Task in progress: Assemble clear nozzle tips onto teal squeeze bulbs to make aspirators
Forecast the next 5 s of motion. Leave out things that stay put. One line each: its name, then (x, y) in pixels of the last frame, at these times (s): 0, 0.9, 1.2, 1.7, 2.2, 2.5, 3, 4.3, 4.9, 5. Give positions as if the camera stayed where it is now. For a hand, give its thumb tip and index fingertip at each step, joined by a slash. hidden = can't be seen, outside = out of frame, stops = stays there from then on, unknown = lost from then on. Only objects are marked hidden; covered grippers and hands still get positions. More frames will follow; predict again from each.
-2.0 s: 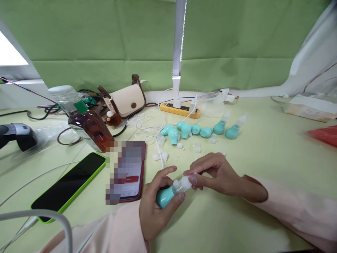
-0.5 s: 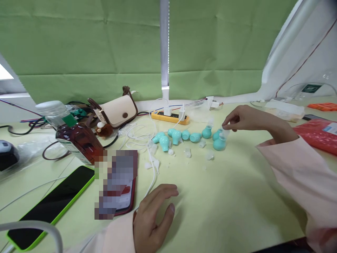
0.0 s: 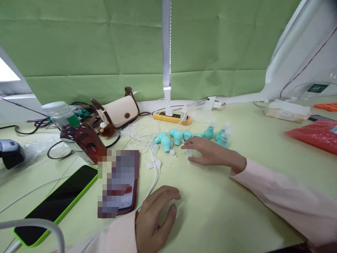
teal squeeze bulb: (166, 143) (166, 143) (166, 143) (172, 148) (171, 191) (162, 184) (162, 176) stops
clear plastic nozzle connector: (154, 148) (154, 148) (154, 148) (154, 148) (154, 148) (154, 148) hidden (181, 165) (174, 194) (173, 195)
small white valve cap: (173, 153) (173, 153) hidden hidden hidden hidden hidden hidden (190, 156) (191, 158)
left hand: (174, 206)/(183, 201) (175, 208)/(185, 204) (175, 208)/(184, 205) (170, 204)/(178, 195) (172, 199)/(172, 175) (164, 188)/(167, 179) (165, 191)/(166, 171) (179, 208)/(183, 201) (175, 200)/(177, 189) (173, 200)/(177, 190)
right hand: (191, 158)/(182, 149) (180, 158)/(174, 148) (169, 157)/(162, 147) (174, 154)/(169, 147) (176, 170)/(166, 160) (184, 156)/(176, 151) (166, 157)/(153, 150) (186, 167)/(184, 161) (192, 157)/(190, 156) (192, 159)/(190, 159)

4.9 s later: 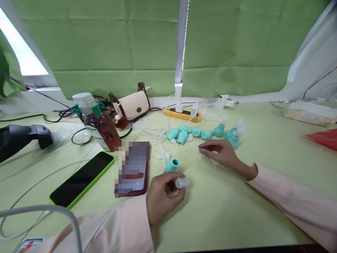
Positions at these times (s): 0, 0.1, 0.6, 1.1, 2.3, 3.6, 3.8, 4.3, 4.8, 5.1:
clear plastic nozzle connector: (182, 183) (182, 184) (183, 180) (183, 180) (184, 182) (186, 189) (186, 192) (186, 188) (185, 188) (181, 188)
small white valve cap: (200, 150) (200, 152) (193, 163) (191, 177) (189, 181) (191, 189) hidden hidden hidden hidden
left hand: (183, 189)/(186, 179) (181, 188)/(185, 180) (185, 185)/(185, 174) (187, 186)/(186, 175) (188, 188)/(188, 177) (192, 194)/(194, 188) (194, 200)/(198, 193) (195, 198)/(195, 190) (193, 195)/(195, 193) (185, 190)/(182, 189)
right hand: (201, 152)/(199, 151) (201, 154)/(199, 154) (194, 166)/(191, 165) (192, 181)/(189, 181) (192, 184)/(186, 179) (192, 190)/(188, 196) (193, 195)/(191, 199) (194, 194)/(190, 202) (193, 192)/(189, 197) (198, 161)/(194, 162)

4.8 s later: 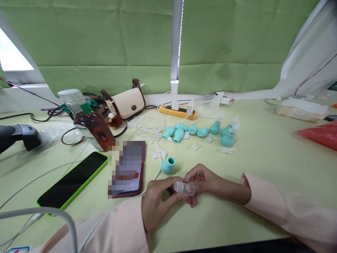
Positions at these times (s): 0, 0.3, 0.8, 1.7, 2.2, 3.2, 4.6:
teal squeeze bulb: (168, 165) (168, 165) (168, 165) (168, 165) (168, 165) (171, 188) (172, 188)
clear plastic nozzle connector: (181, 187) (177, 187) (180, 188) (180, 180) (187, 163) (186, 181) (184, 184)
small white valve cap: hidden hidden hidden (187, 184) (191, 163) (191, 177) (187, 182)
left hand: (189, 194)/(191, 192) (181, 189)/(178, 188) (182, 192)/(180, 188) (185, 188)/(185, 181) (174, 176)/(168, 153) (179, 191)/(181, 180) (185, 192)/(182, 182)
right hand: (189, 190)/(185, 196) (194, 159)/(190, 160) (199, 149)/(195, 141) (187, 193)/(179, 175) (192, 169)/(188, 161) (194, 184)/(187, 178) (190, 188)/(182, 182)

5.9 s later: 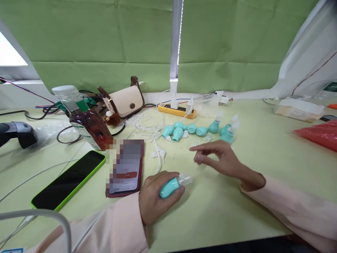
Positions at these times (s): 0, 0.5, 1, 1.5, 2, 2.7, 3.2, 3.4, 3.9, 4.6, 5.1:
clear plastic nozzle connector: (184, 180) (184, 182) (186, 185) (187, 185) (182, 174) (181, 178) (185, 185) (185, 187) (185, 184) (182, 181) (183, 181)
small white valve cap: (182, 176) (182, 179) (184, 181) hidden hidden (179, 175) (183, 182) (183, 184) (182, 181) (180, 178) hidden
translucent cone nozzle tip: (162, 153) (162, 153) (162, 153) (161, 155) (170, 162) (190, 177) (195, 185) (195, 188) (196, 183) (192, 179) (192, 179)
left hand: (181, 188)/(182, 178) (181, 190)/(179, 182) (183, 192)/(181, 184) (184, 195)/(182, 185) (180, 182)/(177, 177) (181, 185)/(179, 181) (184, 193)/(183, 189) (185, 196)/(186, 191) (183, 194)/(184, 185) (181, 191)/(182, 181) (179, 189)/(180, 179)
right hand: (195, 158)/(190, 153) (224, 136)/(223, 141) (190, 152)/(184, 143) (167, 153)/(166, 156) (175, 156)/(171, 156) (198, 182)/(189, 175) (203, 188)/(195, 193) (203, 191)/(196, 198) (199, 192)/(188, 178) (195, 187)/(187, 176) (196, 186)/(187, 176)

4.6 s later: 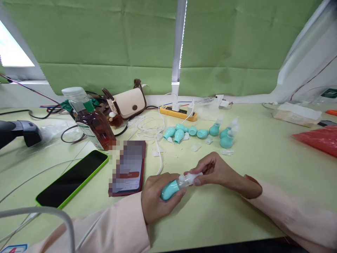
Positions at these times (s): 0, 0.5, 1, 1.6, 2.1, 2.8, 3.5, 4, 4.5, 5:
teal squeeze bulb: (170, 190) (171, 189) (171, 187) (170, 187) (172, 186) (268, 126) (242, 135) stops
clear plastic nozzle connector: (184, 181) (185, 181) (182, 180) (182, 181) (184, 180) (286, 112) (247, 128) stops
translucent cone nozzle tip: (194, 178) (193, 178) (190, 177) (191, 180) (194, 177) (297, 104) (270, 116) (252, 123) stops
clear plastic nozzle connector: (196, 148) (196, 148) (196, 148) (196, 148) (196, 148) (196, 148) (196, 148) (193, 148) (180, 182) (178, 182)
tiny translucent valve insert: hidden hidden hidden hidden hidden hidden (185, 148) (185, 148) (185, 148) (183, 157)
left hand: (183, 190)/(184, 181) (181, 188)/(182, 179) (179, 186)/(180, 178) (183, 189)/(180, 180) (183, 188)/(183, 183) (178, 186)/(186, 181) (179, 186)/(183, 185) (180, 190)/(185, 190) (181, 185)/(180, 180) (177, 184)/(180, 180)
right hand: (196, 186)/(189, 176) (198, 185)/(189, 176) (193, 184)/(185, 176) (193, 187)/(189, 178) (192, 183)/(191, 178) (305, 91)/(296, 99) (250, 114)/(249, 113) (199, 150)/(193, 146) (186, 189)/(180, 174) (178, 158)/(177, 158)

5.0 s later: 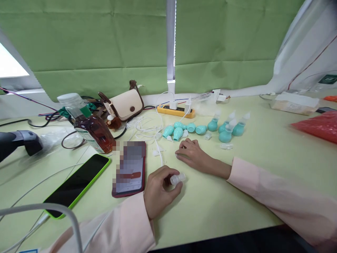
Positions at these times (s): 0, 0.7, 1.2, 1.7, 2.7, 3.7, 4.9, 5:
tiny translucent valve insert: (181, 155) (179, 169) (179, 171) (179, 172) (179, 176) hidden hidden hidden
left hand: (178, 182)/(180, 177) (179, 178)/(178, 172) (179, 178)/(180, 170) (179, 178)/(175, 169) (179, 181)/(175, 176) (181, 180)/(181, 174) (182, 180)/(180, 171) (182, 181)/(179, 174)
right hand: (178, 156)/(177, 156) (183, 171)/(177, 171) (185, 176)/(179, 170) (183, 181)/(179, 174) (183, 182)/(175, 173) (183, 181)/(176, 172) (181, 135)/(175, 132) (180, 137)/(177, 130)

